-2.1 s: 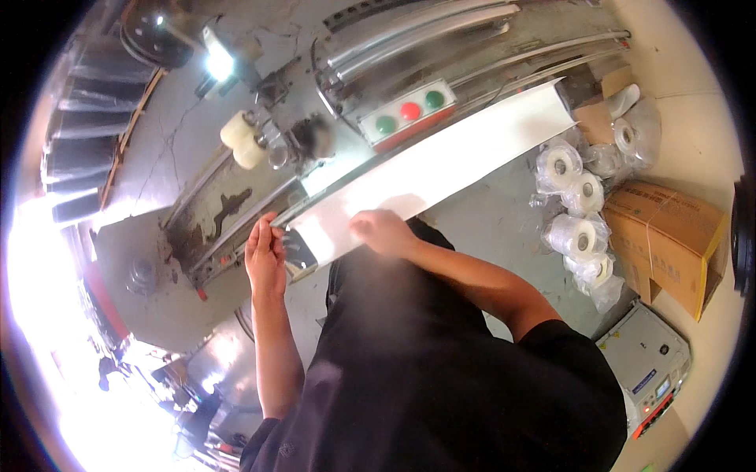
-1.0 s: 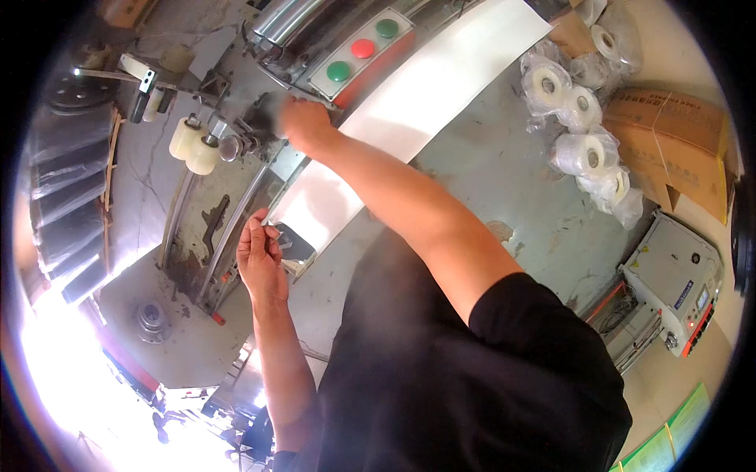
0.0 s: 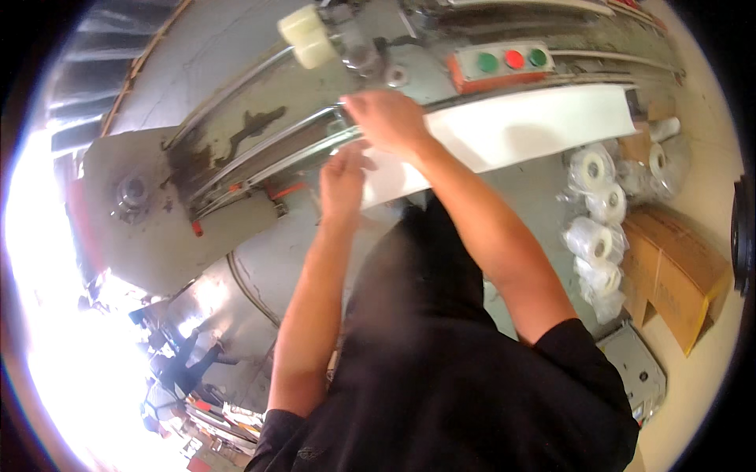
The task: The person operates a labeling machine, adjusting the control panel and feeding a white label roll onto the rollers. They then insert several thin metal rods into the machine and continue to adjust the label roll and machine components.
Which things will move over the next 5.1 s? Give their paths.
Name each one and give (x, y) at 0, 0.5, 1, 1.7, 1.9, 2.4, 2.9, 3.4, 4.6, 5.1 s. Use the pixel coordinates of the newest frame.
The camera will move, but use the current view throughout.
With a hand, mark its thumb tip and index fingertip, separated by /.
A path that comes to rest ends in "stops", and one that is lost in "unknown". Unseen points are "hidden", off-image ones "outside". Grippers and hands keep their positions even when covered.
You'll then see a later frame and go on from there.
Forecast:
small thread snips: (343, 109) (456, 146) (435, 238) (472, 174) (442, 104) hidden hidden hidden hidden hidden
left hand: (356, 148)/(370, 146) (431, 254)/(443, 256) (455, 291)/(459, 293) (502, 289)/(498, 287) (475, 281)/(475, 277) (452, 198)/(466, 203) (557, 213)/(560, 216) (608, 242)/(604, 232) (519, 236)/(512, 226) (325, 97)/(324, 94)
right hand: (347, 99)/(367, 116) (464, 149)/(462, 152) (447, 239)/(442, 239) (483, 188)/(474, 172) (445, 116)/(442, 102) (464, 226)/(449, 223) (593, 240)/(588, 237) (705, 275)/(703, 273) (570, 222)/(565, 221) (623, 141)/(615, 151)

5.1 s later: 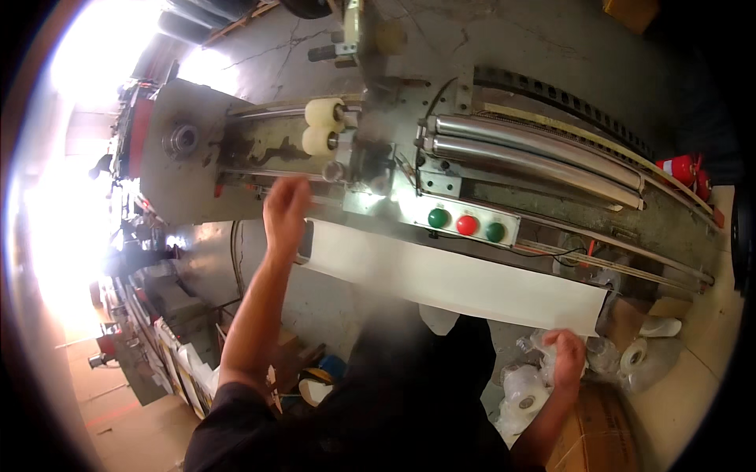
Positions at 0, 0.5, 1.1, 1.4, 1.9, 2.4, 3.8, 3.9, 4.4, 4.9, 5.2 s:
left hand: (307, 188)/(310, 182) (347, 97)/(350, 104) (317, 111)/(326, 118) (316, 141)/(326, 144) (298, 129)/(308, 134) (276, 241)/(279, 243) (207, 390)/(210, 390) (204, 390)/(208, 390) (188, 367)/(190, 363) (178, 343)/(181, 341) (175, 344)/(175, 342)
right hand: (562, 336)/(549, 340) (490, 281)/(483, 277) (645, 202)/(644, 198) (606, 194)/(609, 187) (402, 234)/(402, 229) (337, 257)/(340, 252) (183, 348)/(187, 348) (176, 351)/(179, 352) (171, 367)/(172, 367) (190, 377)/(195, 377) (189, 380)/(193, 379)

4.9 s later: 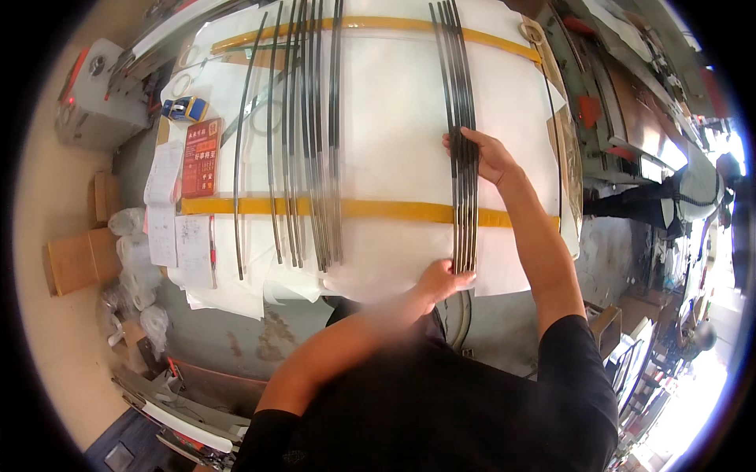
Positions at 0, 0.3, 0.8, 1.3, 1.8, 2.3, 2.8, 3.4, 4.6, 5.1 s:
bundle of thin dark metal rods: (462, 136) (468, 140) (317, 222) (204, 409) (232, 427) (232, 411) (231, 418) (230, 423) (228, 438) (228, 438)
left hand: (470, 276)/(466, 275) (477, 277)/(475, 284) (355, 352)/(353, 343) (297, 449)/(297, 444) (286, 447)/(290, 444) (278, 440)/(279, 438) (278, 443)/(282, 441) (273, 455)/(276, 453) (271, 471)/outside outside
right hand: (468, 129)/(455, 133) (465, 124)/(456, 129) (297, 224)/(296, 214) (216, 422)/(219, 421) (240, 432)/(242, 429) (238, 414)/(240, 411) (242, 427)/(243, 426) (238, 438)/(241, 439) (236, 462)/(239, 464) (248, 470)/(250, 471)

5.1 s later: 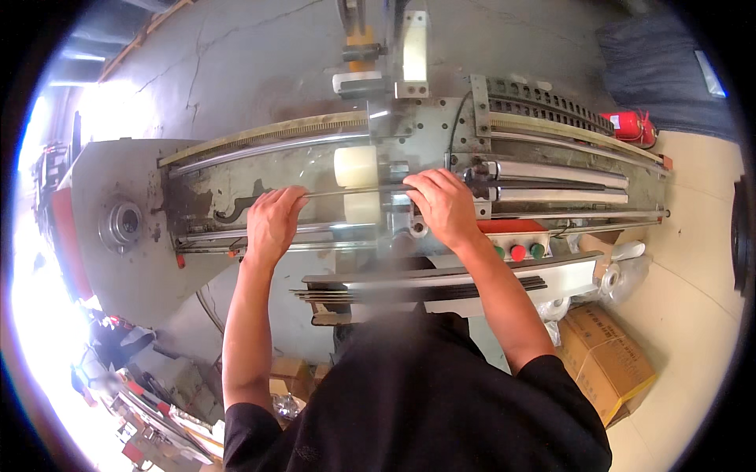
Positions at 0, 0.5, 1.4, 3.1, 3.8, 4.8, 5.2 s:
single thin dark metal rod: (455, 185) (447, 191) (445, 201) (471, 188) (458, 208) (449, 199) (449, 197)
left hand: (301, 200)/(300, 195) (315, 177)/(315, 167) (333, 216)/(335, 216) (360, 183)/(368, 176) (341, 196)/(346, 194) (368, 210)/(371, 212) (355, 220)/(348, 217)
right hand: (411, 193)/(410, 182) (400, 191)/(403, 180) (408, 206)/(407, 192) outside (417, 210)/(413, 200) (406, 202)/(403, 190) (407, 204)/(404, 192)

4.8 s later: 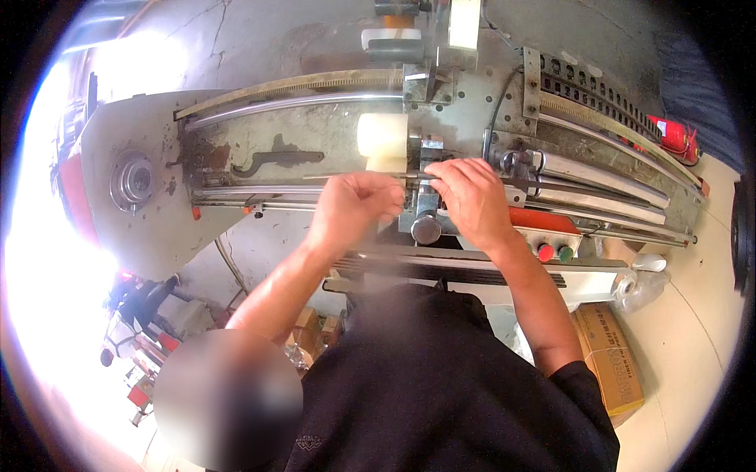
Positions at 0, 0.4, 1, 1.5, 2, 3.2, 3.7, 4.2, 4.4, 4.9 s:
single thin dark metal rod: (484, 182) (485, 180) (481, 186) (476, 186) (476, 178) (478, 165) (472, 168) (473, 163) (496, 167) (463, 171)
machine carriage with rollers and button box: (467, 153) (467, 153) (467, 153) (467, 153) (467, 153) (467, 153) (467, 153) (467, 153) (467, 153) (451, 163)
left hand: (393, 187)/(396, 188) (377, 195)/(370, 190) (373, 192)/(373, 146) (373, 193)/(372, 143) (363, 177)/(370, 143) (319, 166)/(311, 158) (320, 170)/(311, 161) (307, 164)/(300, 156) (290, 166)/(278, 157) (318, 163)/(335, 156)
right hand: (437, 183)/(435, 170) (437, 187)/(436, 174) (440, 190)/(439, 179) (434, 189)/(434, 175) (387, 177)/(402, 174) (445, 158)/(442, 139) unknown

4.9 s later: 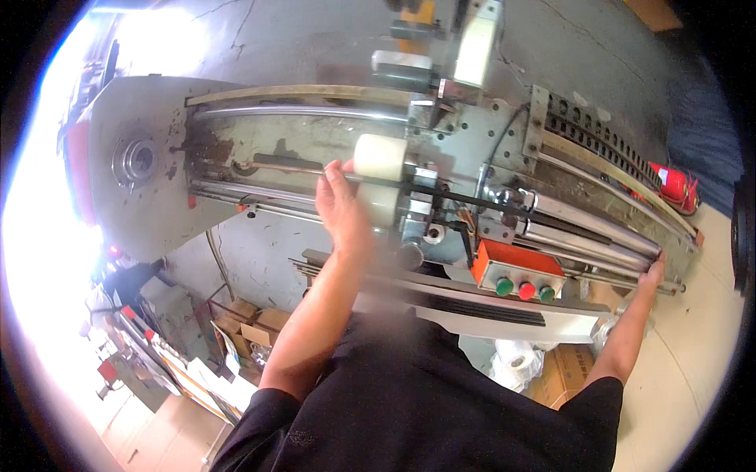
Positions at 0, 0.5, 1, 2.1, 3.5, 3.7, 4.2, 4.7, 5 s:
single thin dark metal rod: (472, 201) (455, 179) (414, 168) (432, 177) (316, 179) stops
machine carriage with rollers and button box: (461, 189) (492, 169) (420, 149) (417, 141) (333, 173) stops
round metal adjustment knob: (409, 256) (409, 256) (409, 256) (409, 256) (409, 256) (409, 256) (286, 217) (286, 207) (299, 220)
left hand: (330, 166)/(349, 163) (328, 156)/(340, 158) (231, 153)/(252, 149) (204, 153)/(221, 146) (128, 275)/(125, 268) (129, 267)/(128, 264) (129, 280)/(121, 278) (169, 280)/(148, 268) (190, 237)/(172, 207)
right hand: (662, 251)/(656, 246) (663, 256)/(654, 255) (660, 283)/(659, 277) (649, 292)/(648, 283) (319, 329)/(333, 305) (321, 319)/(332, 298) (244, 250)/(235, 233) (255, 238)/(243, 227) (251, 248)/(257, 230)

